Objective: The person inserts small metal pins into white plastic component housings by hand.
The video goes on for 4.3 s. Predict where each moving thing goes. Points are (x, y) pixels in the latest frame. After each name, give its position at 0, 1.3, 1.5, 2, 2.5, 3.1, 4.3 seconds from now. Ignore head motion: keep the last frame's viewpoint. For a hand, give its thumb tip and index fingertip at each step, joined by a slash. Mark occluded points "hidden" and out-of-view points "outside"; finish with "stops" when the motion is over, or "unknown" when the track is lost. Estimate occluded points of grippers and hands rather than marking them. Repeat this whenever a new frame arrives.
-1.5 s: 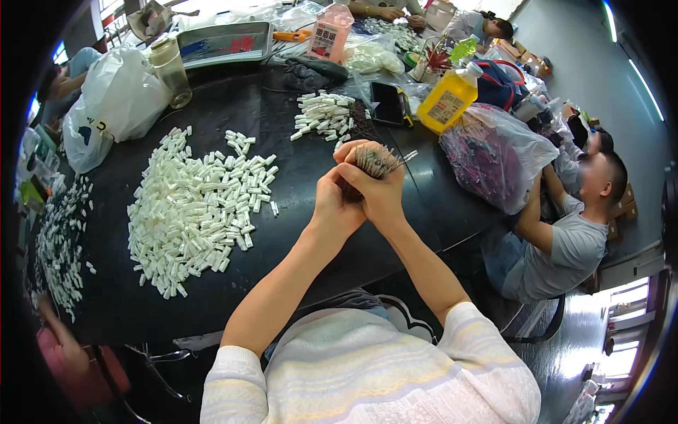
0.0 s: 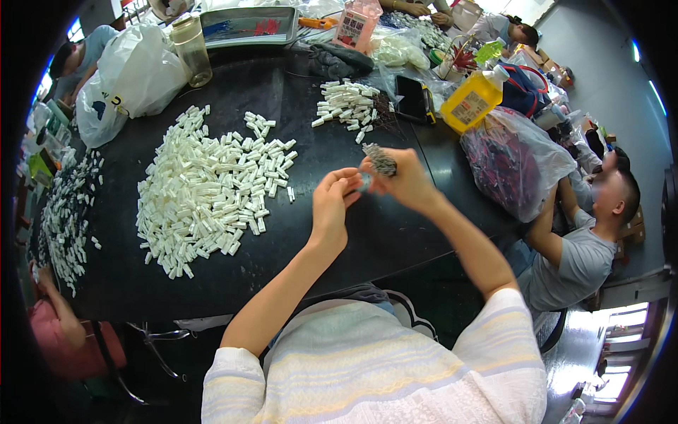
bundle of brown wires with metal pins: (380, 162) (361, 185) (387, 148) (385, 143) (386, 147) (384, 146) (377, 165)
handful of white plastic housings: hidden hidden hidden hidden (249, 155) (226, 155) (319, 197)
left hand: (346, 181)/(360, 173) (327, 178)/(351, 167) (328, 172)/(337, 170) (289, 153)/(275, 130) (272, 153)/(263, 149) (224, 134)/(234, 129) (329, 176)/(341, 174)
right hand: (369, 168)/(371, 168) (332, 182)/(334, 189) (367, 144)/(359, 156) (367, 147)/(370, 150) (371, 151)/(377, 160) (368, 153)/(371, 153) (364, 179)/(364, 174)

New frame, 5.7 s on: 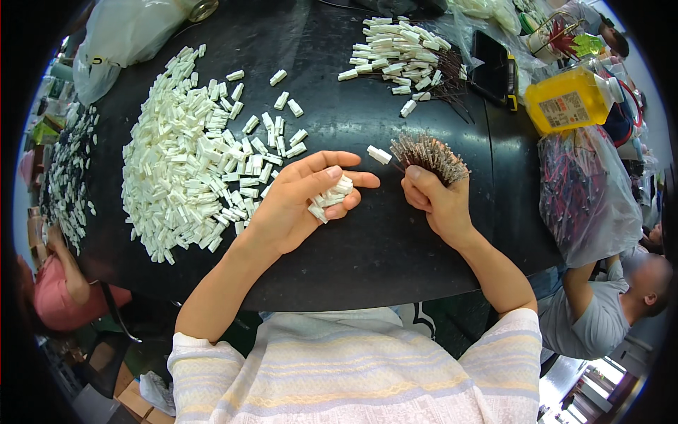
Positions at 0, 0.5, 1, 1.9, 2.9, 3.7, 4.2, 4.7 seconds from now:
bundle of brown wires with metal pins: (430, 161) (431, 165) (420, 169) (407, 172) (417, 166) (418, 163) (415, 171) (417, 169)
handful of white plastic housings: (331, 195) (325, 202) (333, 199) (337, 192) (316, 200) (321, 192) (323, 195) (324, 189)
left hand: (336, 159)/(361, 159) (343, 173)/(366, 165) (351, 184)/(358, 176) (354, 175)/(367, 170) (334, 169)/(343, 157) (355, 191)/(354, 176) (359, 193)/(357, 183) (360, 187)/(361, 177)
right hand: (408, 173)/(407, 163) (400, 178)/(399, 170) (394, 185)/(395, 175) (386, 189)/(386, 177) (393, 182)/(393, 173) (392, 177)/(393, 162) (389, 186)/(390, 176) (390, 184)/(390, 174)

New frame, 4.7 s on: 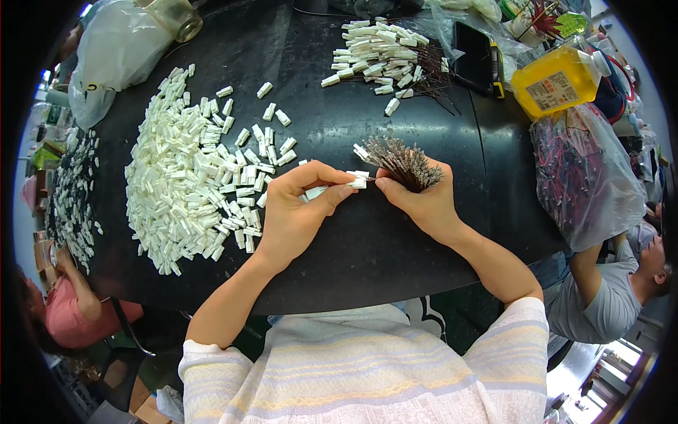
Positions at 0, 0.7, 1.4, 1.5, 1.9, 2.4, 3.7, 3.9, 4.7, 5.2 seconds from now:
bundle of brown wires with metal pins: (406, 165) (422, 147) (411, 149) (411, 148) (417, 147) (411, 150) (427, 136) (454, 68) (462, 89) (413, 80)
handful of white plastic housings: (316, 193) (318, 198) (324, 184) (325, 184) (332, 193) (334, 193) (335, 196) (324, 206) (326, 207) (328, 215)
left hand: (350, 188)/(351, 178) (316, 163)/(342, 159) (352, 169)/(360, 149) (355, 171)/(363, 153) (340, 161)/(364, 162) (343, 173)/(355, 169) (344, 165)/(360, 168) (323, 178)/(350, 173) (334, 170)/(361, 174) (342, 187)/(361, 194)
right hand: (380, 183)/(380, 173) (394, 162)/(394, 161) (390, 164)/(391, 166) (389, 165)/(389, 165) (389, 167)/(390, 164) (386, 168)/(385, 164) (401, 148)/(401, 143) (437, 79)/(436, 86) (447, 83)/(443, 85) (389, 85)/(372, 92)

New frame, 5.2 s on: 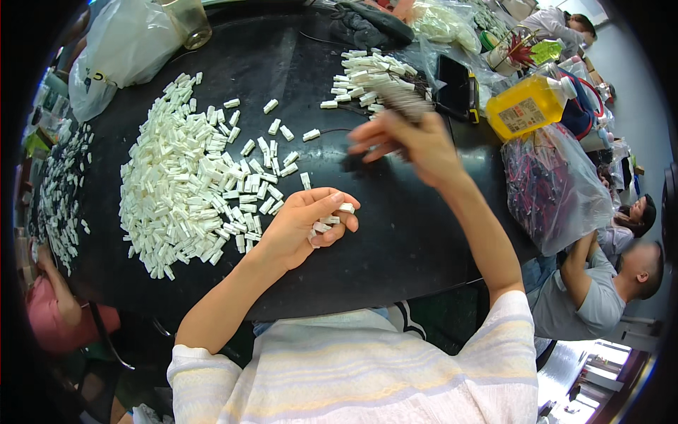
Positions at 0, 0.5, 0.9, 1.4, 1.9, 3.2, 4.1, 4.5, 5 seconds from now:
bundle of brown wires with metal pins: (405, 107) (417, 113) (402, 176) (400, 180) (389, 188) (400, 171) (394, 177) (387, 174) (407, 160)
handful of white plastic housings: (326, 223) (313, 224) (328, 202) (320, 207) (324, 206) (324, 200) (315, 201) (323, 213) (303, 205)
left hand: (340, 197)/(356, 205) (335, 195)/(348, 186) (337, 198)/(342, 185) (344, 204)/(347, 194) (348, 198)/(354, 196) (339, 194)/(342, 186) (345, 204)/(346, 192) (336, 186)/(352, 179) (318, 176)/(330, 170)
right hand: (385, 110)/(368, 116) (398, 119)/(388, 123) (384, 195)/(383, 186) (378, 198)/(378, 191) (375, 198)/(373, 192) (375, 192)/(379, 187) (372, 200)/(377, 194) (371, 190)/(372, 181) (384, 171)/(387, 171)

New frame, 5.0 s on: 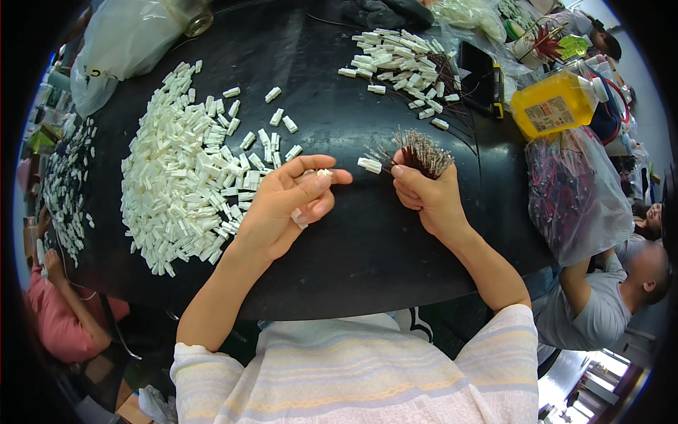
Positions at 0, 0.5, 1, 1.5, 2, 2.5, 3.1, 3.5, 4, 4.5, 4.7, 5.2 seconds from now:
bundle of brown wires with metal pins: (424, 157) (415, 173) (405, 179) (422, 158) (420, 165) (410, 172) (405, 179) (395, 184) (443, 136) (446, 140) (438, 148) (437, 147)
handful of white plastic housings: (306, 204) (312, 213) (321, 211) (310, 201) (324, 182) (342, 186) (347, 193) (355, 195) hidden hidden hidden hidden
left hand: (322, 172)/(337, 166) (332, 180)/(347, 178) (343, 189)/(351, 192) (309, 161)/(333, 154) (323, 179)/(333, 166) (338, 189)/(343, 172) (339, 184)/(348, 186) (347, 188)/(354, 189) (369, 147)/(379, 140) (314, 150)/(313, 108) (305, 153)/(302, 119) (288, 141)/(279, 139)
right hand: (397, 168)/(400, 168) (384, 187)/(387, 180) (380, 196)/(382, 189) (393, 172)/(393, 167) (390, 177)/(391, 173) (382, 187)/(383, 181) (380, 195)/(380, 188) (377, 196)/(376, 190) (422, 144)/(416, 150) (424, 145)/(419, 144) (414, 155)/(411, 158) (416, 155)/(412, 158)

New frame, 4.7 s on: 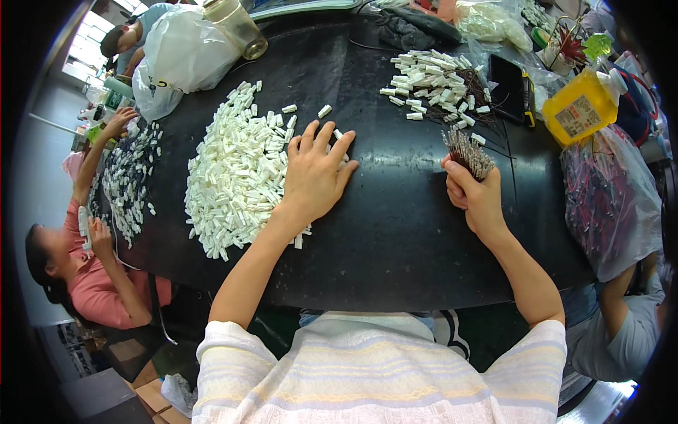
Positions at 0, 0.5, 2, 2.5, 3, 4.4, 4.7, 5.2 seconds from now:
bundle of brown wires with metal pins: (468, 156) (468, 155) (455, 168) (456, 173) (459, 175) (451, 181) (442, 188) (457, 171)
handful of white plastic housings: hidden (316, 163) (365, 204) (364, 204) (362, 206) (365, 208) (372, 210) (361, 202)
left hand: (353, 164)/(349, 133) (338, 153)/(330, 151) (383, 170)/(408, 171) (384, 174)/(401, 170) (384, 179)/(399, 176) (391, 182)/(399, 192) (399, 187)/(407, 196) (377, 177)/(396, 177)
right hand: (447, 164)/(445, 167) (448, 163)/(446, 167) (431, 184)/(433, 179) (432, 186)/(434, 181) (433, 184)/(434, 179) (427, 194)/(430, 190) (423, 200)/(424, 196) (436, 183)/(437, 183)

